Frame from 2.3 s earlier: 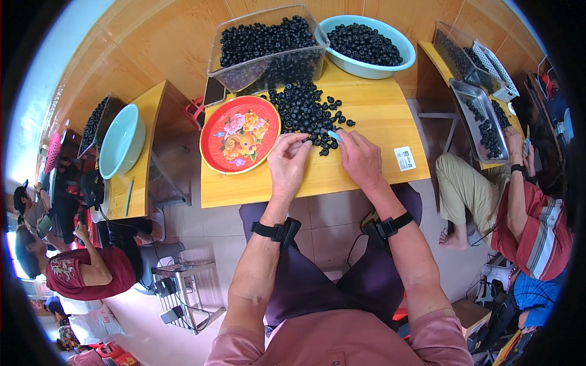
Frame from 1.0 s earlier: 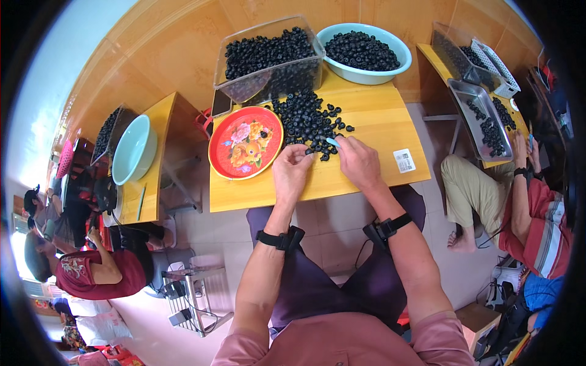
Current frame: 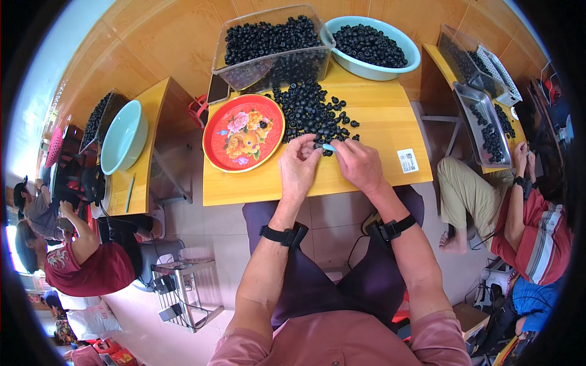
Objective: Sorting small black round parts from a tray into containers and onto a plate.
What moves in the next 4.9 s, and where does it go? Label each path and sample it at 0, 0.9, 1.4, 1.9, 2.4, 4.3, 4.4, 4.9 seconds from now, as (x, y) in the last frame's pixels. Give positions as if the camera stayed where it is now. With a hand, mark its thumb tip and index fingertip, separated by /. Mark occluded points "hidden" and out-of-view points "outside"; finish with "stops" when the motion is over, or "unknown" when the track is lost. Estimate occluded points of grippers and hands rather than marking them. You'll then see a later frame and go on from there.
small light blue hand tool: (329, 147) (333, 140) (336, 135) (339, 136) (334, 140) (330, 141) (332, 138) (335, 136)
small black round part: (318, 145) (313, 145) (259, 131) (255, 122) stops
small black round part: hidden hidden hidden (324, 148) (314, 144) (314, 142) (310, 141) (249, 125)
left hand: (319, 150)/(314, 137) (314, 150)/(312, 141) (274, 131)/(269, 123) (328, 153)/(326, 144) (318, 149)/(313, 139) (313, 147)/(311, 140) (309, 147)/(307, 141) (292, 144)/(289, 134)
right hand: (339, 151)/(335, 143) (343, 146)/(341, 139) (344, 141)/(344, 137) (344, 141)/(346, 138) (343, 145)/(341, 139) (346, 146)/(341, 138) stops

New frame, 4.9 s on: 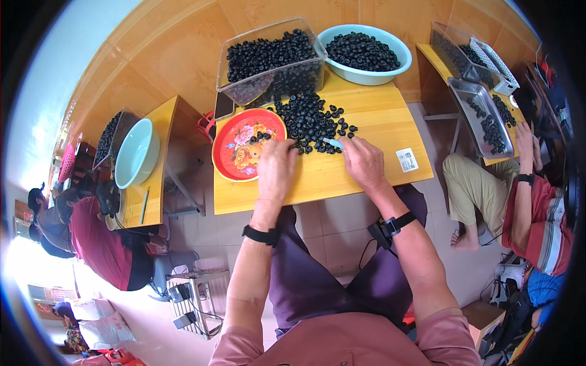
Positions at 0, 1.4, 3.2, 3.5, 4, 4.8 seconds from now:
small light blue hand tool: (334, 143) (331, 151) (334, 142) (335, 146) (333, 153) (330, 158)
small black round part: hidden (315, 152) (304, 156) (307, 153) (315, 156) (319, 159)
left hand: (294, 153)/(291, 144) (316, 156)/(311, 150) (307, 160)/(302, 152) (310, 158)/(305, 152) (319, 159)/(315, 151) (322, 162)/(316, 151)
right hand: (347, 148)/(343, 141) (340, 152)/(337, 146) (343, 148)/(342, 144) (343, 148)/(342, 145) (343, 156)/(339, 148) (339, 160)/(335, 152)

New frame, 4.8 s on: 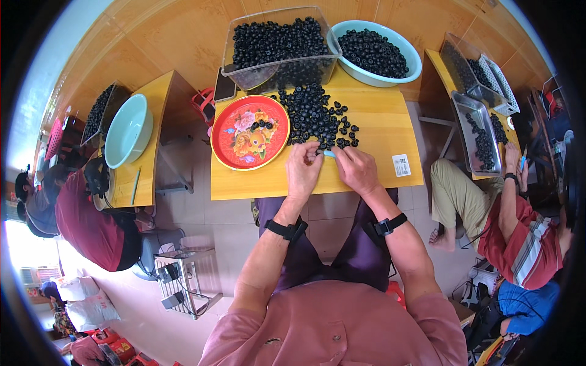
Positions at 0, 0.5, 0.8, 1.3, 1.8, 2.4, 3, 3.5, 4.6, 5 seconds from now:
small light blue hand tool: (330, 154) (331, 151) (329, 153) (332, 150) (334, 146) (335, 144) (332, 149) (328, 154) (333, 147) (337, 143)
small black round part: (319, 152) (319, 152) (319, 153) (321, 151) (264, 129) (269, 125) stops
small black round part: hidden hidden hidden hidden hidden (327, 150) (314, 151) (318, 152) (301, 146) (252, 133)
left hand: (321, 155)/(316, 144) (322, 155)/(314, 144) (322, 156)/(314, 144) (322, 155)/(314, 144) (269, 132)/(266, 125) (327, 155)/(328, 148) (317, 154)/(314, 148) (319, 156)/(314, 147) (299, 150)/(297, 143) (307, 145)/(307, 135)

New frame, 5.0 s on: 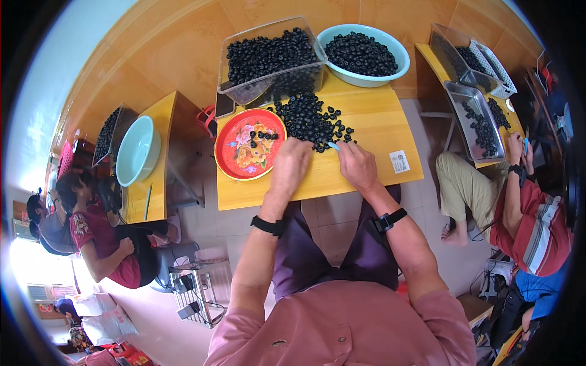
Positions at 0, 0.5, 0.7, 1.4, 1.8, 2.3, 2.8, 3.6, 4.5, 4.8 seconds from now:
small light blue hand tool: (334, 146) (333, 146) (333, 149) (327, 157) (326, 157) (327, 155) (330, 152) stops
small black round part: hidden (316, 153) (317, 155) (314, 155) (315, 157) (314, 156) (314, 156) (273, 141) (252, 140) (252, 140)
left hand: (305, 151)/(305, 141) (321, 158)/(316, 152) (319, 159)/(315, 154) (316, 159)/(311, 152) (318, 160)/(312, 151) (317, 159)/(308, 149) (315, 160)/(314, 152) (279, 146)/(277, 139) (316, 157)/(312, 152) (318, 158)/(312, 151)
right hand: (340, 150)/(341, 146) (340, 150)/(340, 147) (339, 152)/(339, 147) (335, 159)/(335, 156) (333, 161)/(334, 157) (335, 157)/(335, 154) stops

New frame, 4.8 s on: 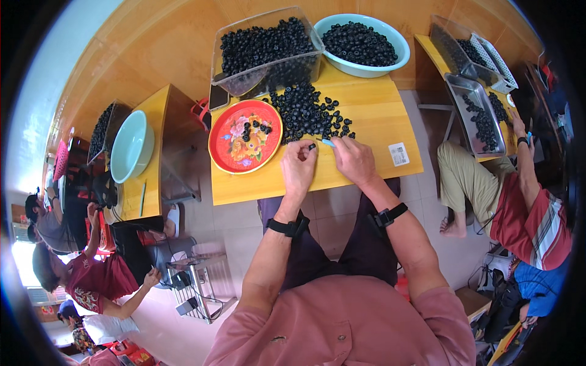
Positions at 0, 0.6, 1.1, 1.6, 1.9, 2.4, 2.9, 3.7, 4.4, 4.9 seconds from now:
small black round part: (311, 146) (314, 148) (314, 147) (312, 147) (299, 147) hidden hidden hidden hidden hidden
left hand: (315, 150)/(309, 143) (317, 151)/(309, 140) (317, 151)/(310, 141) (316, 150)/(308, 141) (299, 149)/(297, 141) (306, 155)/(305, 138) (310, 159)/(303, 141) (312, 149)/(306, 143) stops

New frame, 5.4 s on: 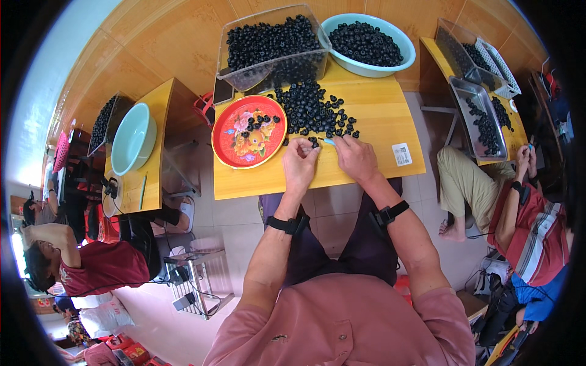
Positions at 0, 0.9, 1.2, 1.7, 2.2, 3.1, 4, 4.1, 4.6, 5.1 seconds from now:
small black round part: (315, 145) (277, 122) hidden hidden hidden hidden hidden hidden hidden hidden
left hand: (318, 148)/(309, 143) (283, 132)/(283, 123) (316, 144)/(316, 132) (318, 144)/(311, 136) (320, 147)/(313, 136) (318, 147)/(309, 136) (294, 162)/(294, 143) (294, 162)/(294, 143) (307, 156)/(296, 145) (316, 145)/(309, 138)

